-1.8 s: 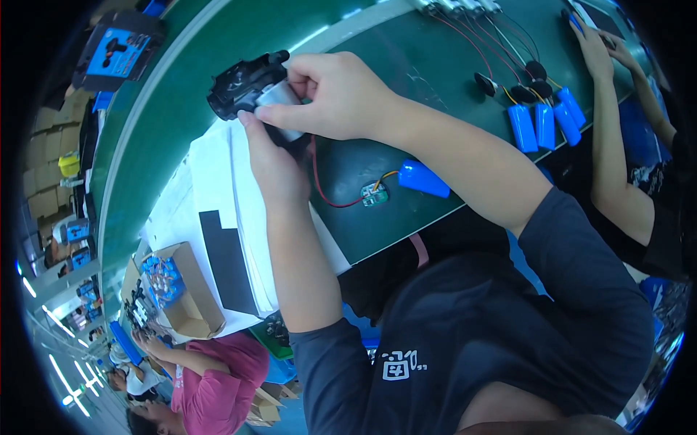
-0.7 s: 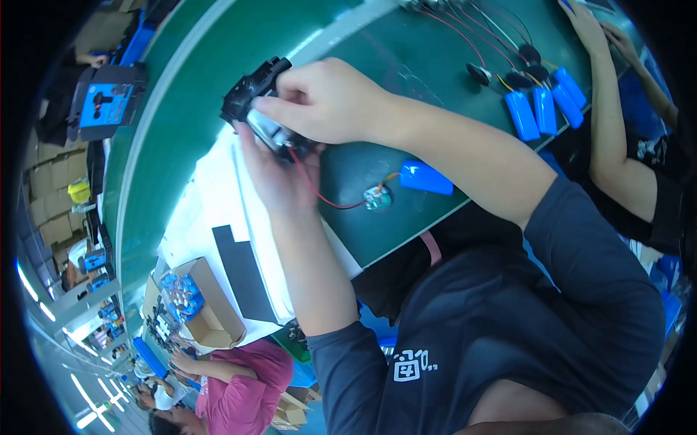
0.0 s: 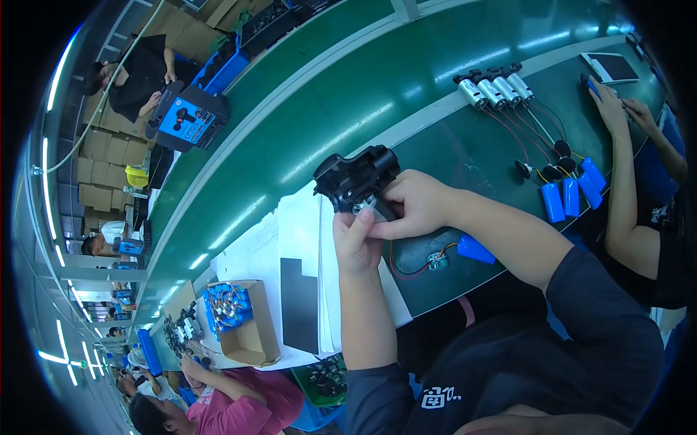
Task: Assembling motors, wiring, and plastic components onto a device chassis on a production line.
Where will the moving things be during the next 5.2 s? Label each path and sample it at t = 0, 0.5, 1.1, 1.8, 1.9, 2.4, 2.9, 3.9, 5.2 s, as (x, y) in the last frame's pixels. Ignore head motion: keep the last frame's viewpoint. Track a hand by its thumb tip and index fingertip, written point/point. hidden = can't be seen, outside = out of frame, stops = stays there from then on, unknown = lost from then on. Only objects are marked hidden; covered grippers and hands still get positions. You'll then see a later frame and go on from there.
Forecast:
black plastic chassis with silver motor: (359, 187) (370, 166) (416, 193) (421, 220) (427, 219) (435, 207) stops
blue battery pack: (476, 250) (476, 250) (479, 261) (422, 174) (413, 169) (412, 170) (421, 170) (419, 168) (413, 175)
small round circuit board: (438, 261) (438, 261) (469, 287) (405, 230) (397, 223) (363, 194) (393, 188) (405, 182) (402, 184)
left hand: (365, 209)/(363, 178) (382, 184)/(355, 168) (420, 190)/(384, 175) (413, 194)/(397, 161) (418, 192)/(409, 162) (372, 185)/(360, 194) (387, 175)/(391, 170) (405, 165)/(395, 168) (380, 175)/(387, 174)
right hand: (376, 236)/(400, 216) (394, 216)/(423, 198) (484, 277)/(462, 243) (400, 162)/(402, 170) (403, 162)/(404, 171) (410, 173)/(407, 166) (417, 172)/(412, 165) (423, 185)/(404, 161) (408, 186)/(393, 174)

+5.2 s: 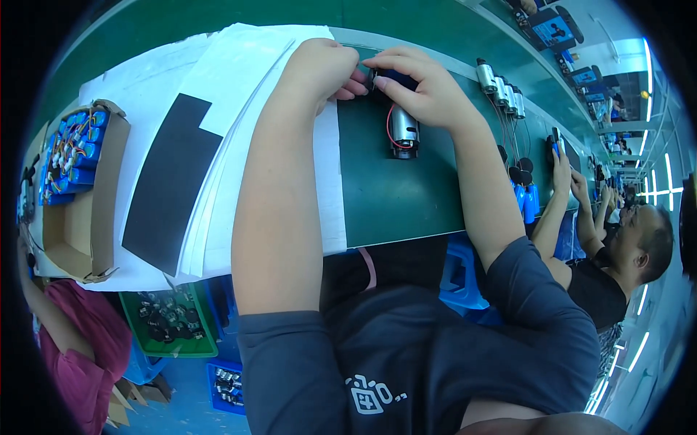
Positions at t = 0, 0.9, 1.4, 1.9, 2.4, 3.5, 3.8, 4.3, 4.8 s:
black plastic chassis with silver motor: (402, 122) (402, 122) (402, 122) (402, 122) (402, 122) (402, 122) (402, 122) (434, 139) (456, 144)
blue battery pack: (396, 78) (404, 77) (409, 80) hidden hidden hidden hidden (444, 92) (460, 117)
left hand: (355, 55)/(355, 62) (361, 56)/(368, 61) (361, 60)/(368, 65) (394, 72)/(380, 64) (381, 70)/(377, 61) (382, 95)/(378, 79) (387, 95)/(381, 78) (392, 88)/(384, 70) (392, 136)/(373, 132)
right hand: (381, 85)/(371, 64) (391, 85)/(381, 63) (391, 88)/(382, 65) (407, 88)/(396, 65) (394, 80)/(388, 63) (400, 103)/(392, 76) (401, 101)/(394, 76) (409, 96)/(402, 70) (475, 169)/(479, 155)

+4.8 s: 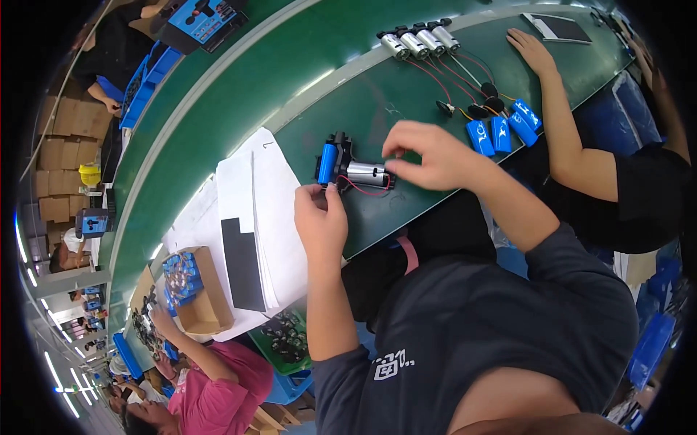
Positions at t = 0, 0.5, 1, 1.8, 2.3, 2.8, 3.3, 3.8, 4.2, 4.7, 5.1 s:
left hand: (332, 185)/(322, 190) (343, 195)/(327, 189) (378, 201)/(342, 176) (389, 214)/(347, 184) (391, 220)/(350, 187) (399, 228)/(351, 188) (400, 226)/(353, 186) (399, 229)/(358, 188) (399, 227)/(364, 187) (398, 230)/(377, 191) (380, 218)/(336, 189)
right hand: (392, 168)/(387, 155) (373, 180)/(377, 173) (381, 175)/(383, 170) (383, 186)/(385, 179) (383, 192)/(387, 186) (369, 187)/(364, 167) (367, 181)/(362, 163) (375, 183)/(361, 161) (385, 183)/(363, 161) (390, 183)/(363, 163) (382, 189)/(362, 174)

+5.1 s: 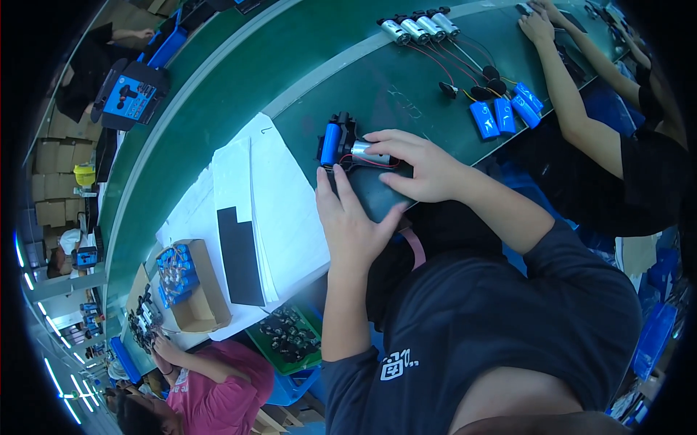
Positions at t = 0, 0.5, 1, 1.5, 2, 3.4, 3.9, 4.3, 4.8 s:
left hand: (387, 200)/(342, 168) (343, 173)/(322, 169) (346, 172)/(326, 170) (343, 173)/(324, 170) (366, 183)/(350, 160) (369, 189)/(355, 164) (372, 190)/(359, 165) (384, 196)/(369, 167) (395, 203)/(382, 168)
right hand: (389, 168)/(368, 152) (375, 162)/(365, 152) (374, 161)/(372, 156) (374, 162)/(371, 157) (370, 170)/(364, 160) (387, 170)/(373, 163) (386, 171)/(373, 164) (392, 171)/(374, 149) (397, 165)/(372, 140)

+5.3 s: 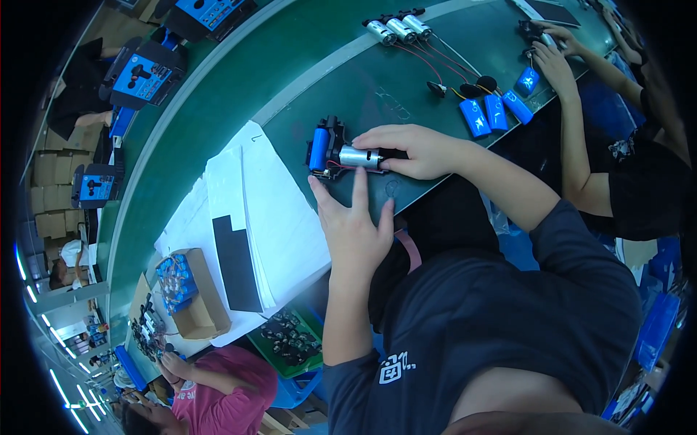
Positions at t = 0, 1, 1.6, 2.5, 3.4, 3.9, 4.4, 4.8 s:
black plastic chassis with silver motor: (346, 156) (345, 151) (312, 87) outside stops
blue battery pack: (319, 149) (316, 148) (263, 101) outside stops
left hand: (381, 201)/(364, 168) (301, 170)/(293, 153) (266, 134)/(278, 133) (281, 165)/(259, 162) (283, 146)/(258, 145) (281, 147)/(258, 149) (276, 141)/(255, 144) (267, 131)/(256, 128)
right hand: (389, 163)/(360, 148) (364, 168)/(358, 135) (311, 112)/(328, 89) (234, 219)/(240, 201) (236, 235)/(235, 232) (229, 243)/(227, 239) (226, 244)/(218, 238) unknown

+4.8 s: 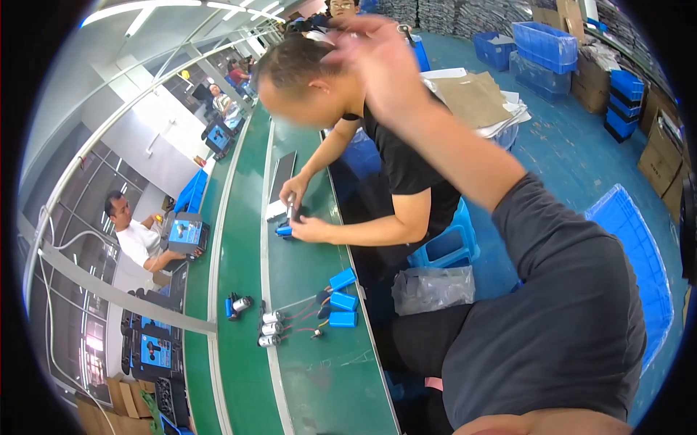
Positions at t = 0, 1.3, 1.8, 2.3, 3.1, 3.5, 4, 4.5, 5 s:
silver motor with wires: hidden (429, 26) (366, 276) outside outside hidden hidden hidden hidden
small black foam strip: hidden hidden hidden outside outside (314, 424) (321, 427) outside hidden
left hand: outside outside (338, 391)/(300, 385) outside outside unknown
right hand: (361, 47)/(362, 25) (420, 23)/(433, 7) (373, 232)/(310, 190) outside outside (359, 425)/(320, 423) (365, 427)/(325, 429) (347, 432)/(332, 433) (345, 326)/(313, 315)

